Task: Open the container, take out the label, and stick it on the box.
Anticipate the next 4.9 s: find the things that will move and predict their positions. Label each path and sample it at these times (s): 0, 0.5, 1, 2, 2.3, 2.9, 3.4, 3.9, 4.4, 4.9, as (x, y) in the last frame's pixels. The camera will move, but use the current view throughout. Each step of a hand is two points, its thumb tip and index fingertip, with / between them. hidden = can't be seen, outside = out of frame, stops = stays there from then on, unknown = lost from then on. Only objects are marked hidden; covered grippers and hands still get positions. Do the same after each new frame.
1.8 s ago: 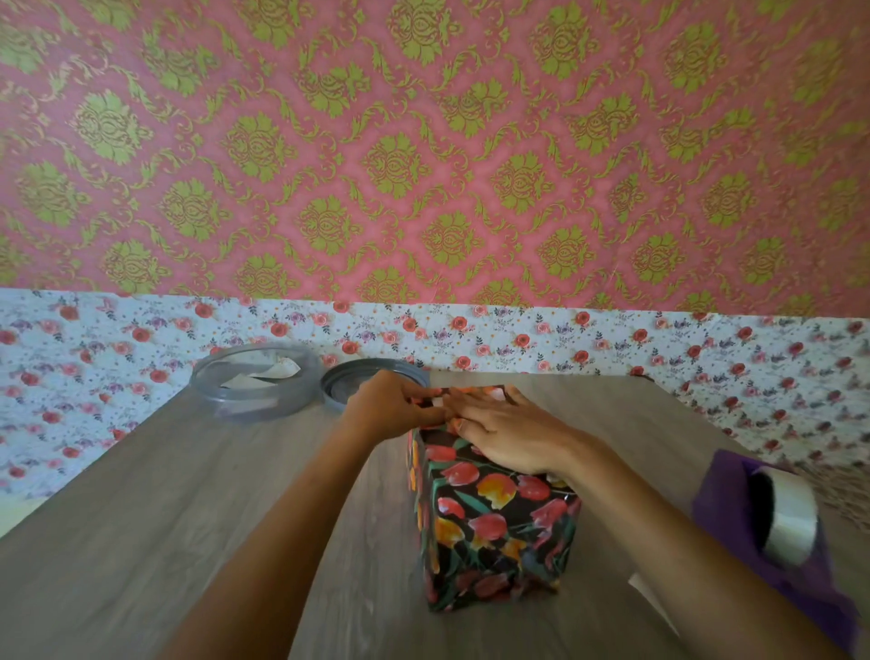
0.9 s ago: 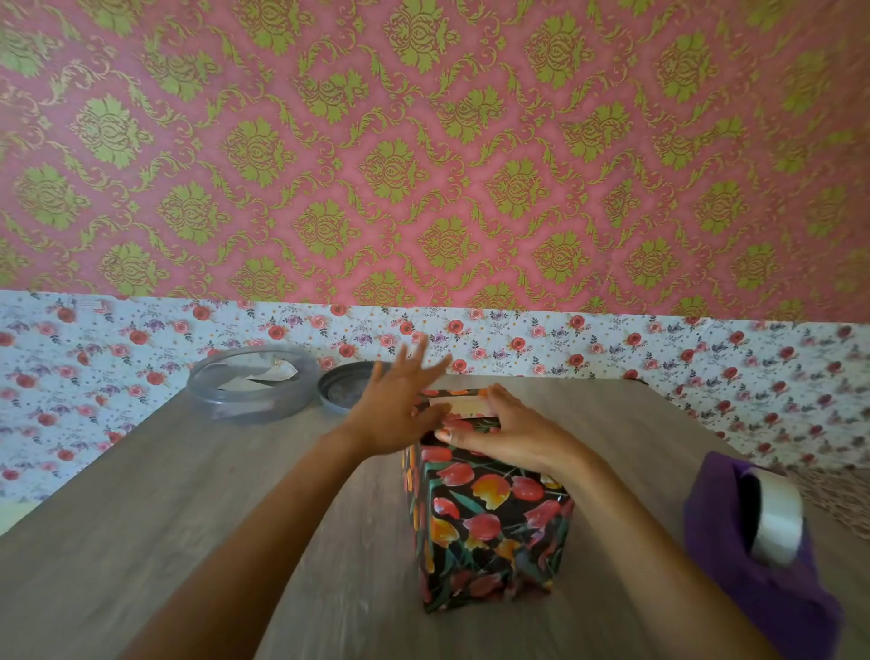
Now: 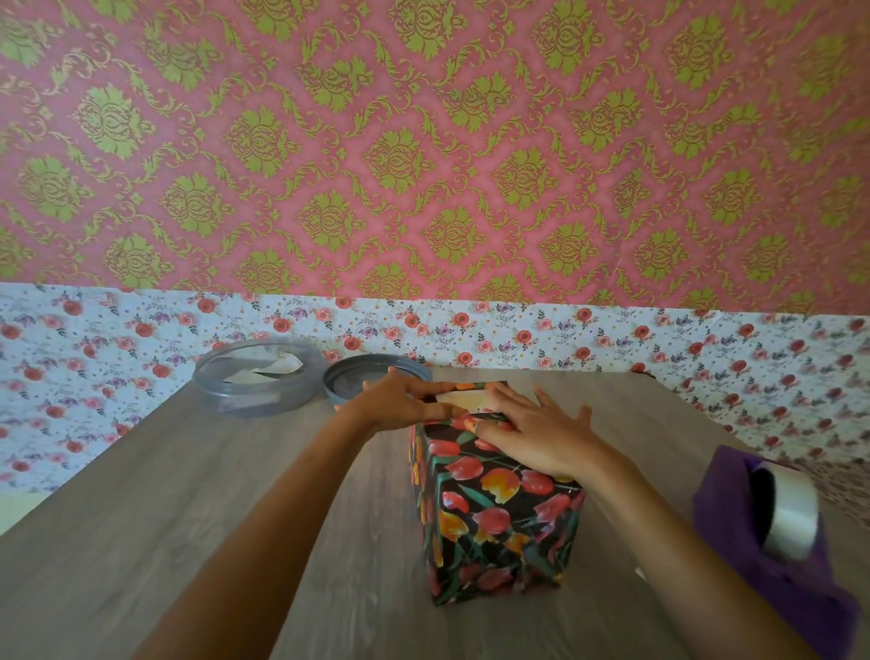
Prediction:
round grey lid: (367, 376) (367, 376) (367, 376) (370, 387) (325, 336) (256, 358) (259, 355) (270, 355) (270, 362) (259, 356)
left hand: (457, 411)/(456, 387) (457, 403)/(453, 379) (458, 408)/(454, 383) (360, 407)/(362, 400) (288, 321)/(295, 319) (200, 341)/(205, 355) (227, 351)/(194, 342) (229, 351)/(203, 345) (208, 363)/(201, 350) (206, 351)/(196, 347)
right hand: (467, 419)/(483, 382) (470, 422)/(483, 374) (494, 442)/(492, 394) (368, 426)/(384, 395) (371, 382)/(388, 378) (288, 349)/(317, 340) (286, 344)/(300, 331) (284, 338)/(303, 334) (285, 344)/(297, 336) (223, 373)/(269, 366)

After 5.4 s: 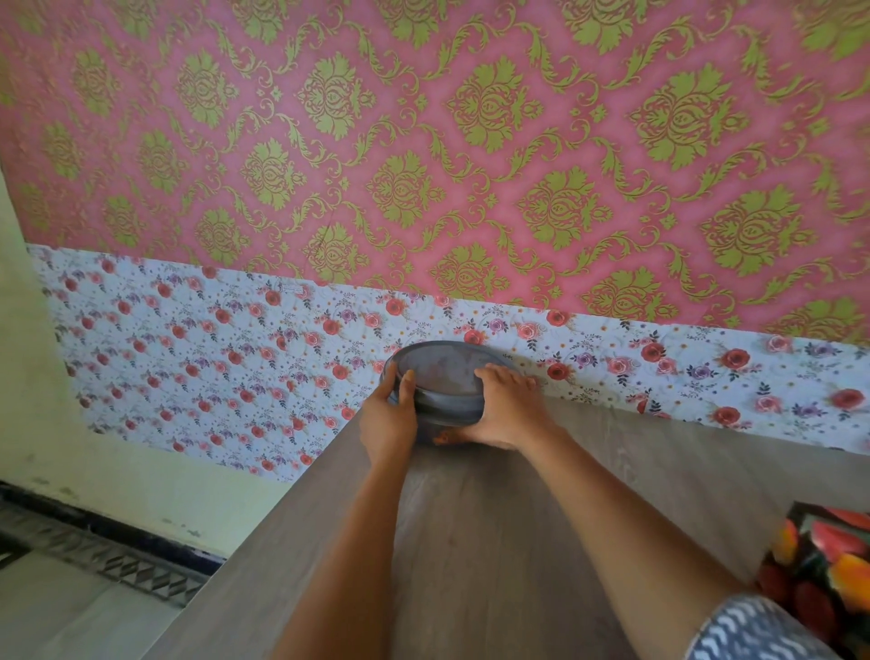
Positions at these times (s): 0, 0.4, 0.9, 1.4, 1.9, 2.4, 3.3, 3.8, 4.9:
tulip-patterned gift box: (821, 574) (821, 574) (821, 574) (821, 574) (821, 574) (821, 574) (821, 574) (821, 574) (731, 467)
left hand: (406, 368)/(393, 364) (411, 366)/(361, 361) (800, 394)/(753, 342) unknown
right hand: (434, 437)/(474, 366) (486, 353)/(501, 294) outside/(832, 328) unknown

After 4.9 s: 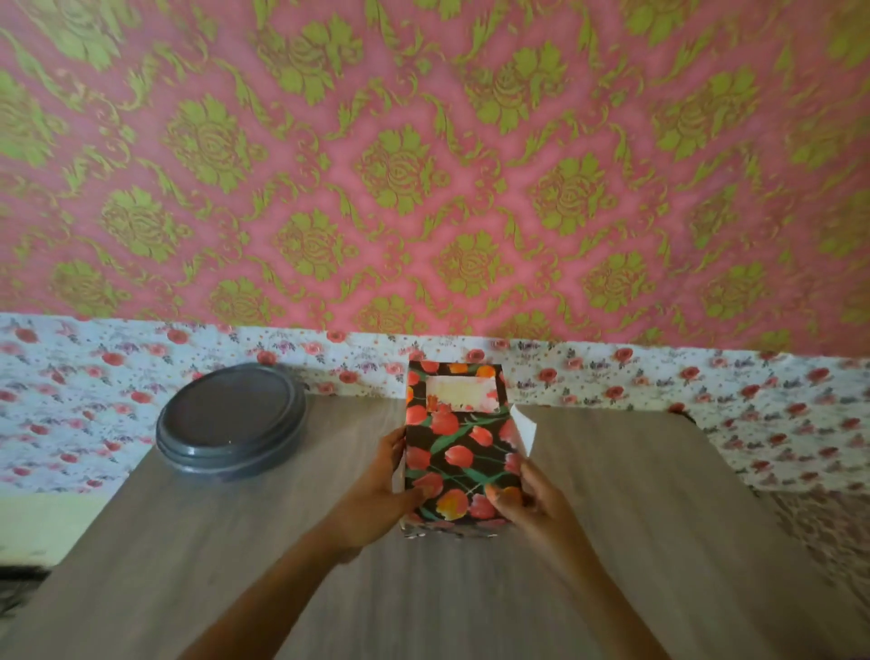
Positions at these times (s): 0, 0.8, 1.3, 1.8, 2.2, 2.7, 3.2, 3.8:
tulip-patterned gift box: (458, 446) (437, 419) (443, 413) (443, 413) (443, 413) (443, 413) hidden hidden
white label backing paper: (522, 433) (488, 391) (459, 439) (297, 476) (7, 516) outside (31, 535) (135, 621)
left hand: (444, 478)/(421, 424) (419, 415)/(418, 394) (423, 425)/(429, 394) (222, 473)/(228, 473) outside outside outside (17, 552)/(35, 542)
right hand: (479, 483)/(484, 451) (449, 402)/(457, 403) (472, 434)/(488, 405) (307, 483)/(303, 480) outside outside outside (90, 635)/(116, 622)

